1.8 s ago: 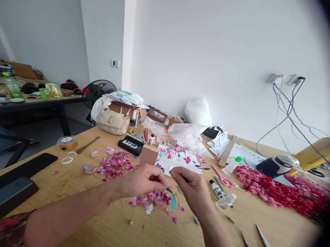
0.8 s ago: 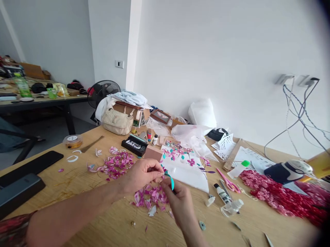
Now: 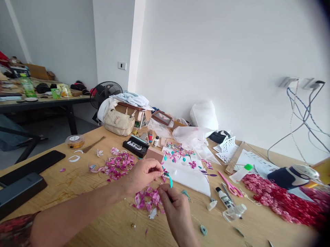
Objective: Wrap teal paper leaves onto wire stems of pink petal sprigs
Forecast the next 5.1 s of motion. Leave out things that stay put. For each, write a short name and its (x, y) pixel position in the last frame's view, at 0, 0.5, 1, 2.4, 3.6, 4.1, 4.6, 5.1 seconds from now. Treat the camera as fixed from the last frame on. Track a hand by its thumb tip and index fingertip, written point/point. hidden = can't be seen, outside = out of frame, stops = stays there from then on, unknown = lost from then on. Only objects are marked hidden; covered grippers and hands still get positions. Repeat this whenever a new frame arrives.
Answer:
teal leaf sprig on a wire stem: (169, 178) (173, 185) (168, 173) (167, 170) (169, 194) (165, 189) (167, 179) (170, 191)
left hand: (161, 174)/(163, 177) (166, 182)/(165, 183) (162, 169)/(160, 171) (158, 168)/(160, 170) (160, 185)/(159, 188) (158, 181)/(159, 187) (158, 175)/(158, 178) (160, 184)/(160, 187)
right hand: (159, 189)/(157, 200) (169, 177)/(168, 185) (166, 181)/(165, 167) (162, 168)/(162, 170) (168, 174)/(166, 182) (167, 190)/(166, 199) (157, 193)/(155, 204) (166, 179)/(164, 188)

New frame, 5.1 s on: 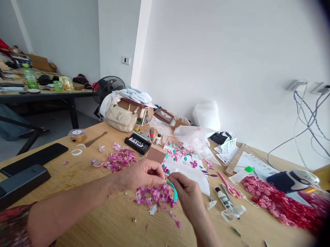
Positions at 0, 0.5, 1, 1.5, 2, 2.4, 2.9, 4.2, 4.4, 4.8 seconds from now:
teal leaf sprig on a wire stem: (173, 189) (171, 194) (170, 178) (173, 180) (174, 198) (171, 179) (174, 183) (175, 184) (172, 178) (177, 191)
left hand: (165, 181)/(163, 184) (163, 185)/(163, 190) (161, 174)/(161, 178) (165, 176)/(163, 178) (166, 190)/(165, 192) (161, 175)/(162, 179) (166, 177)/(163, 180) (166, 179)/(165, 182) (161, 175)/(162, 178) (167, 185)/(165, 188)
right hand: (170, 177)/(167, 185) (179, 180)/(174, 183) (169, 193)/(163, 198) (164, 182)/(161, 189) (177, 178)/(174, 185) (165, 194)/(161, 200) (167, 182)/(164, 190) (171, 178)/(169, 187) (163, 192)/(160, 202) (174, 178)/(172, 188)

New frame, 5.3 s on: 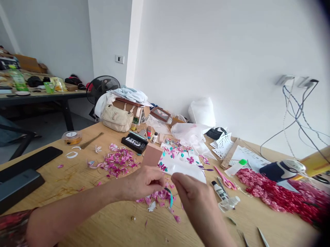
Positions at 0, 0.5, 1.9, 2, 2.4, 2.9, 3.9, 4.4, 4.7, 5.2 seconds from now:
teal leaf sprig on a wire stem: (170, 194) (166, 178) (172, 180) (174, 179) (163, 170) (168, 167) (167, 160) (169, 163) stops
left hand: (161, 185)/(162, 190) (158, 175)/(159, 181) (164, 174)/(165, 179) (164, 172)/(164, 176) (159, 169)/(160, 176) (162, 164)/(159, 167) (156, 159)/(157, 162) (158, 160)/(160, 163) stops
right hand: (174, 180)/(172, 190) (164, 189)/(160, 196) (174, 167)/(171, 174) (172, 166)/(169, 173) (166, 177)/(163, 187) (161, 171)/(156, 178) (159, 160)/(160, 164) (164, 160)/(162, 164) stops

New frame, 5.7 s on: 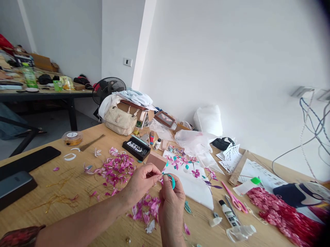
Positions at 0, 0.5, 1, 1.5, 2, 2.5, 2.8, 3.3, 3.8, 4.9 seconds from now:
teal leaf sprig on a wire stem: (172, 179) (171, 180) (163, 177) (174, 192) (176, 212) (168, 194) (179, 203) (175, 210) (173, 191) (178, 209)
left hand: (162, 175)/(162, 178) (161, 175)/(160, 180) (152, 172)/(154, 180) (162, 183)/(162, 188) (166, 199)/(166, 206) (163, 188)/(164, 198) (166, 193)/(166, 199) (167, 198)/(167, 205) (161, 184)/(163, 194) (165, 197)/(165, 203)
right hand: (166, 176)/(165, 179) (165, 176)/(165, 180) (152, 187)/(150, 193) (165, 186)/(163, 191) (179, 184)/(176, 189) (171, 203)/(165, 208) (171, 186)/(168, 192) (177, 192)/(172, 198) (160, 204)/(155, 214) (177, 186)/(173, 192)

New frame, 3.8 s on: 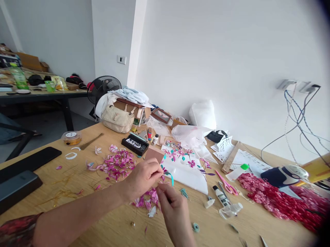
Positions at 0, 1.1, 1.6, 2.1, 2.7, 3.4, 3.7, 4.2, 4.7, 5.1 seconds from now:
teal leaf sprig on a wire stem: (171, 177) (175, 191) (173, 193) (171, 180) (171, 178) (173, 179) (175, 195) (171, 180) (172, 179) (169, 169)
left hand: (159, 172)/(161, 180) (164, 182)/(164, 186) (163, 184)/(165, 191) (160, 176)/(162, 183) (158, 174)/(161, 180) (159, 175)/(161, 180) (166, 187)/(167, 193) (158, 175)/(161, 181) (159, 174)/(161, 179) (158, 165)/(160, 170)
right hand: (159, 189)/(156, 198) (173, 173)/(171, 178) (177, 182)/(173, 189) (163, 192)/(158, 198) (159, 191)/(156, 198) (162, 193)/(159, 202) (181, 179)/(177, 184) (165, 196)/(161, 205) (168, 178)/(165, 184) (164, 174)/(161, 177)

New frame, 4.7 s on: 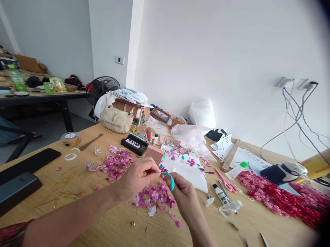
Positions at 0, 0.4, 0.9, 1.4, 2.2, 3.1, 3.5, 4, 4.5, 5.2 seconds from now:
teal leaf sprig on a wire stem: (171, 178) (168, 168) (171, 171) (175, 173) (173, 174) (172, 174) (164, 172) (167, 178) (169, 188) (169, 189)
left hand: (157, 173)/(159, 178) (157, 164)/(158, 169) (160, 166)/(161, 171) (161, 167)/(166, 168) (162, 169)/(164, 173) (161, 169)/(163, 174) (157, 168)/(158, 174) (159, 172)/(159, 175) (161, 179)/(162, 183) (161, 181)/(161, 184)
right hand: (166, 177)/(164, 183) (163, 173)/(160, 176) (167, 169)/(166, 168) (170, 170)/(169, 170) (168, 171)/(168, 171) (167, 170)/(165, 171) (159, 180)/(156, 185) (164, 175)/(162, 182) (174, 175)/(172, 182) (174, 175)/(172, 182)

